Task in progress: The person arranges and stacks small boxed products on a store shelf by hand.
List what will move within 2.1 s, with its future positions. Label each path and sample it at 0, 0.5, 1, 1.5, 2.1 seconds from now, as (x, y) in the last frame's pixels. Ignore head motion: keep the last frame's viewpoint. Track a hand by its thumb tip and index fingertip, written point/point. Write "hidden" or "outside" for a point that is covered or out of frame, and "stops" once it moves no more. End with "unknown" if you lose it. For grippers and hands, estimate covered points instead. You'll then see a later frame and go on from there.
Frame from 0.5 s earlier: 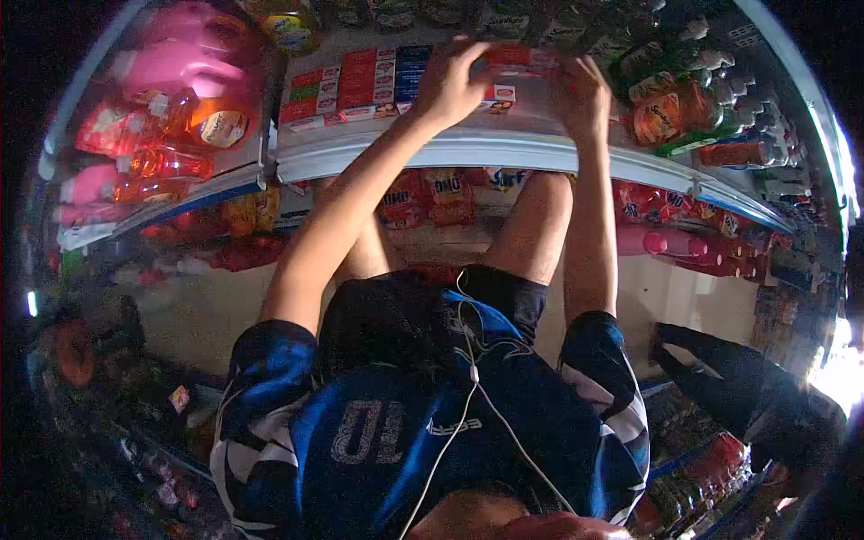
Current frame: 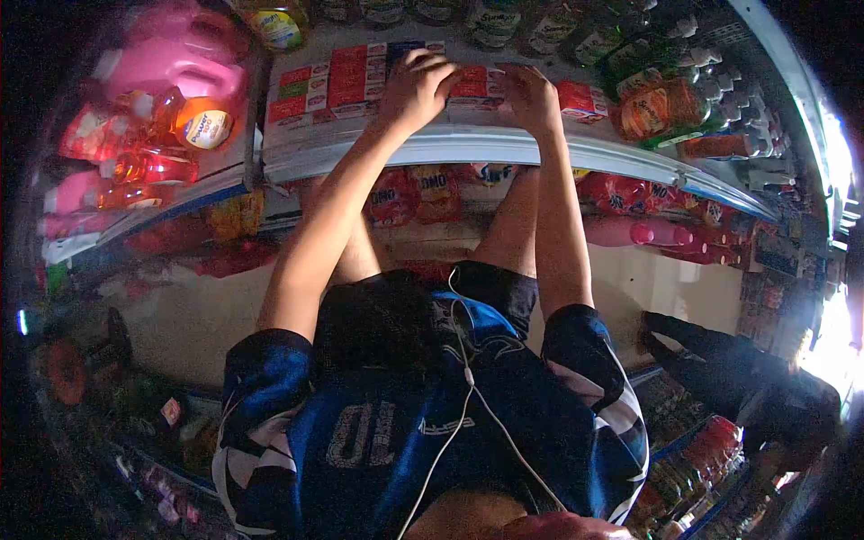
left hand: (449, 78)/(452, 64) (459, 90)/(452, 67) (468, 86)/(489, 50) (477, 116)/(488, 55) (563, 110)/(568, 61)
right hand: (503, 81)/(501, 68) (501, 78)/(501, 69) (519, 62)/(520, 65) (524, 65)/(526, 73) (596, 98)/(604, 83)

